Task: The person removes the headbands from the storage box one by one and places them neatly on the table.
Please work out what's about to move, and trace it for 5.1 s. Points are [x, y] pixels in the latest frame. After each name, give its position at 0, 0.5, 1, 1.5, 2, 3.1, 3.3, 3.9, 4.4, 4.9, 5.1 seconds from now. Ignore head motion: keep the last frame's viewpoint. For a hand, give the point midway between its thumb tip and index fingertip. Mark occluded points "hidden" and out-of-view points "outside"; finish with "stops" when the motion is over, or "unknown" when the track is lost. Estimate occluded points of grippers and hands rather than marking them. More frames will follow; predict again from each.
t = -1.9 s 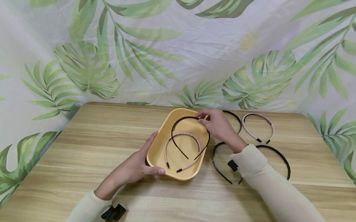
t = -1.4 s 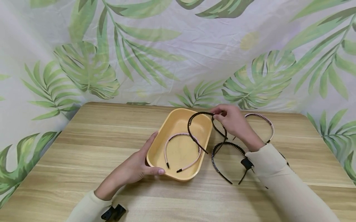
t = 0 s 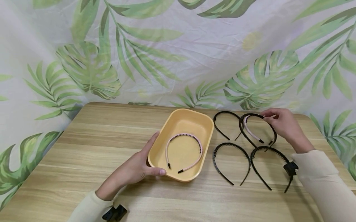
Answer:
black toothed headband: [258, 131] [267, 132] [275, 134] [287, 134] [292, 135] [297, 134] [296, 134] [295, 134] stops
right hand: [253, 115] [264, 117] [272, 119] [282, 119] [287, 120] [293, 120] stops

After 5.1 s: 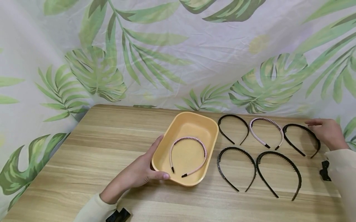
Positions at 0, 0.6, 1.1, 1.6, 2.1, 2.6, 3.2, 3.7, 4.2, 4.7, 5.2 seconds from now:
right hand: [302, 123] [291, 122] [275, 120] [257, 122] [237, 127] [222, 131] [204, 132] [194, 135] [187, 135] [184, 135] [184, 136]

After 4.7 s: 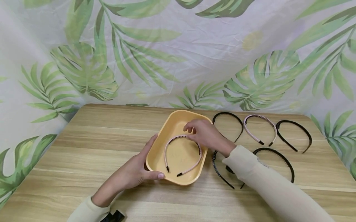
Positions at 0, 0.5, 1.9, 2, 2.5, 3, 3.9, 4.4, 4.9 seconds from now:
pink toothed headband: [182, 154] [182, 154] [183, 154] [183, 154] [183, 154] [182, 154] [182, 149] [189, 144] [204, 141]
right hand: [179, 134] [178, 135] [182, 137] [181, 136] [179, 135] [179, 134] [179, 129] [185, 123] [197, 120]

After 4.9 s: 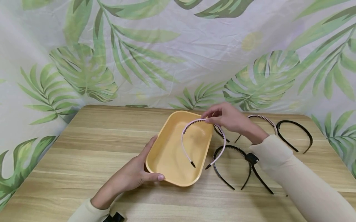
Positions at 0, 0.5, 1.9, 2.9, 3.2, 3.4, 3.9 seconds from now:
pink toothed headband: [204, 142] [220, 145] [285, 161] [317, 175] stops
right hand: [197, 120] [210, 122] [270, 135] [299, 150] stops

